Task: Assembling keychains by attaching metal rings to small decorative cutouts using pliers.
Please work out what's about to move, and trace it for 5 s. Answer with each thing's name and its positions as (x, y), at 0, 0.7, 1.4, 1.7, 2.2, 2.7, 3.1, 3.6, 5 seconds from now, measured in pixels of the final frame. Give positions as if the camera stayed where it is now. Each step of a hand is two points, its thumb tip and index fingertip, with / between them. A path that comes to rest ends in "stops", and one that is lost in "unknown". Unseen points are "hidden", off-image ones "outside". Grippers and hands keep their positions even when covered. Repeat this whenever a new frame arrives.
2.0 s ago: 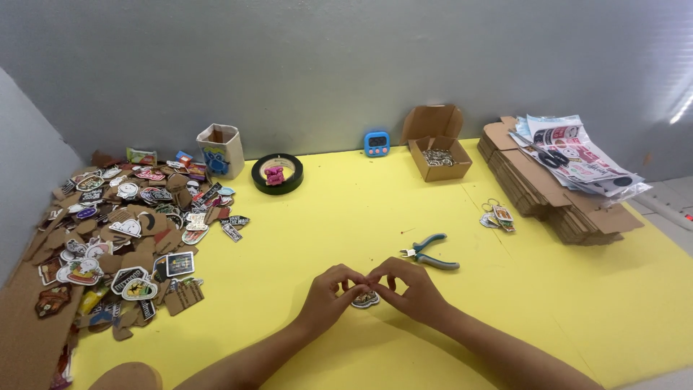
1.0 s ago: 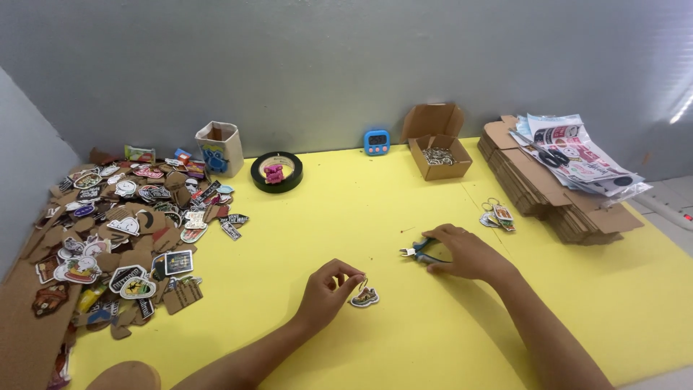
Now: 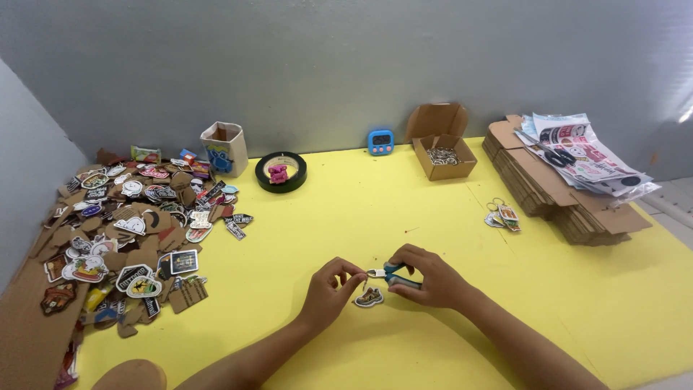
teal-handled pliers: (394, 275) (389, 275) (386, 278) (386, 278) (386, 278) (391, 284) (393, 288) (394, 279) (421, 260)
metal key ring with chain: (363, 284) (360, 285) (361, 282) (360, 282) (360, 282) (366, 289) (368, 293) (366, 289) (377, 307)
left hand: (364, 274)/(362, 280) (357, 273)/(367, 279) (356, 274)/(367, 280) (355, 274)/(359, 288) (357, 277)/(359, 287) (360, 283)/(360, 297) (362, 292)/(359, 305) (360, 284)/(362, 298) (373, 293)/(376, 303)
right hand: (390, 288)/(389, 267) (384, 287)/(390, 267) (379, 289)/(386, 268) (378, 289)/(386, 269) (380, 291)/(386, 271) (383, 294)/(391, 272) (387, 297)/(392, 277) (389, 287)/(394, 267) (376, 296)/(377, 293)

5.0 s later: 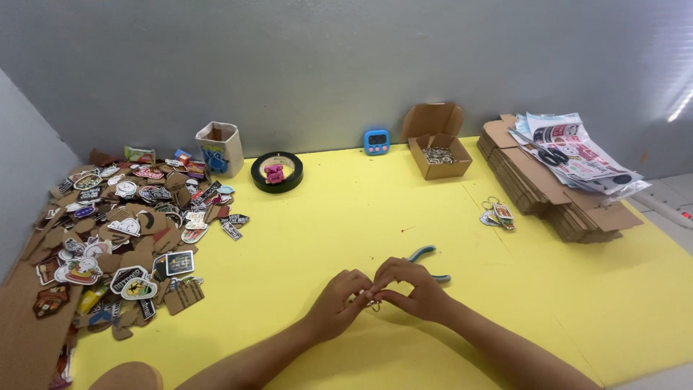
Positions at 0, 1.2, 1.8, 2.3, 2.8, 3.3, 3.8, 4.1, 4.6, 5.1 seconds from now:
metal key ring with chain: (375, 305) (375, 297) (379, 303) (376, 295) (375, 287) (378, 286) (375, 287) hidden hidden hidden
left hand: (370, 292)/(374, 302) (369, 293)/(371, 291) (372, 295)/(372, 293) (367, 288)/(367, 291) (371, 289)/(363, 280) (370, 299)/(363, 288) stops
right hand: (374, 295)/(374, 292) (374, 290)/(376, 296) (373, 293)/(368, 288) (374, 290)/(375, 295) (376, 284)/(378, 288) (380, 281)/(383, 282) (378, 284)/(380, 285) stops

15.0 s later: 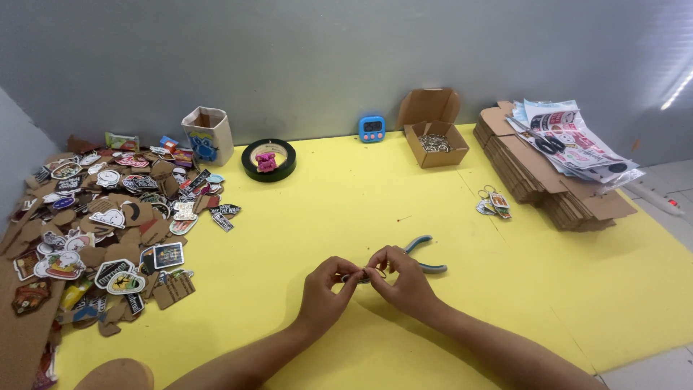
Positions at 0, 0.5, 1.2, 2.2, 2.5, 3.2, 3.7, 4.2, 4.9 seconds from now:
metal key ring with chain: (380, 274) (379, 273) (365, 279) (367, 283) (367, 283) (367, 284) (371, 287) (371, 295) (369, 295)
left hand: (360, 273)/(358, 276) (358, 275)/(356, 276) (359, 277)/(358, 275) (360, 279)/(363, 276) (360, 280)/(365, 279) (365, 282)/(356, 280) (365, 284)/(365, 281) (373, 285)/(371, 279) (371, 284)/(365, 271)

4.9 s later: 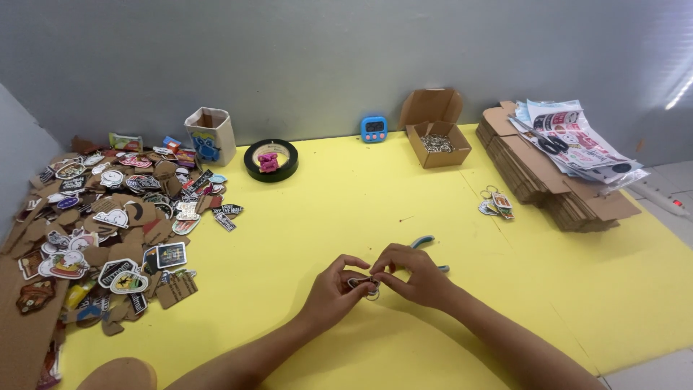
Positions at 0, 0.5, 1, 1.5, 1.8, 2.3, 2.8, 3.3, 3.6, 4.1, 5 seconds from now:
teal-handled pliers: (423, 246) (423, 246) (406, 258) (400, 249) (385, 274) stops
sneaker-shaped cutout: (361, 285) (360, 282) (349, 276) (342, 277) (344, 280) (347, 283) (348, 283) (348, 284) stops
metal key ring with chain: (371, 295) (368, 293) (365, 287) (361, 282) (362, 285) (365, 288) (365, 288) (366, 288) (366, 289) stops
left hand: (373, 284)/(367, 271) (369, 279)/(370, 278) (366, 274)/(362, 277) (357, 274)/(353, 273) (357, 275)/(358, 275) (361, 279)/(359, 278) (360, 278)/(358, 282) stops
right hand: (375, 273)/(374, 277) (375, 273)/(375, 273) (394, 276)/(393, 237) (402, 261)/(395, 237) (386, 287)/(376, 264) stops

